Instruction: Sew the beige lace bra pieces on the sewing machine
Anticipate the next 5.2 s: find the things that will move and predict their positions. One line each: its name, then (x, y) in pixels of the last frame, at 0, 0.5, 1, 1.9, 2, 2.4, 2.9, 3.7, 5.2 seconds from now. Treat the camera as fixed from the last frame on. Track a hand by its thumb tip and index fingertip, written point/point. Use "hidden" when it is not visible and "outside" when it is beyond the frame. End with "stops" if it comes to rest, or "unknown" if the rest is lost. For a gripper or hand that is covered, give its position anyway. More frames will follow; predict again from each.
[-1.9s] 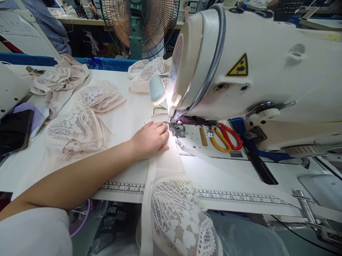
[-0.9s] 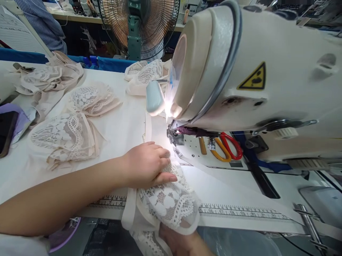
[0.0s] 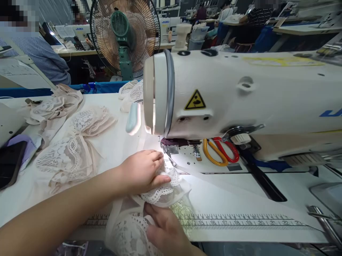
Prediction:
beige lace bra: (150, 201) (141, 195) (136, 188) (124, 206) (125, 201) (129, 185) (132, 171) (125, 175) (147, 179)
left hand: (170, 180)/(163, 161) (165, 176)/(158, 159) (154, 167)/(154, 151) (158, 192)/(168, 180) (158, 188)/(166, 178) (156, 170)/(164, 166) (153, 153)/(160, 152) (140, 159)/(142, 162) (148, 160)/(155, 153)
right hand: (146, 230)/(129, 191) (142, 218)/(128, 187) (154, 210)/(136, 186) (182, 192)/(170, 185) (178, 190)/(167, 180) (170, 184)/(165, 164) (161, 179)/(162, 157) (165, 193)/(161, 180) (167, 174)/(165, 158)

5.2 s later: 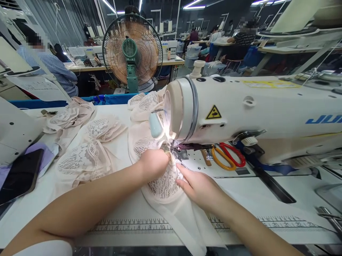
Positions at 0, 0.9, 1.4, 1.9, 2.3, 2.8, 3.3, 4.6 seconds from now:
beige lace bra: (160, 185) (165, 181) (164, 174) (160, 162) (160, 156) (158, 150) (158, 148) (160, 143)
left hand: (160, 166)/(165, 159) (161, 162)/(166, 156) (162, 195)/(159, 157) (157, 177)/(155, 145) (154, 166)/(155, 140) (151, 158)/(154, 135) (177, 191)/(174, 168) (166, 180)/(166, 154)
right hand: (181, 179)/(177, 164) (189, 186)/(179, 173) (195, 193)/(179, 177) (184, 179)/(176, 163) (184, 180)/(174, 159) (188, 184)/(175, 163) (207, 205)/(193, 204) (200, 197)/(181, 190)

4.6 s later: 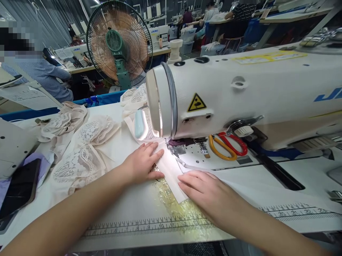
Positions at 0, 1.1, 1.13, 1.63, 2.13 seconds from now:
beige lace bra: (154, 141) (149, 142) (149, 141) (140, 137) (137, 126)
left hand: (164, 177)/(162, 151) (171, 184)/(173, 180) (171, 184)/(174, 180) (166, 170)/(170, 166) (163, 166)/(169, 162)
right hand: (198, 192)/(178, 187) (190, 191)/(177, 184) (190, 190)/(177, 183) (184, 180)/(175, 174) (186, 183)/(175, 173)

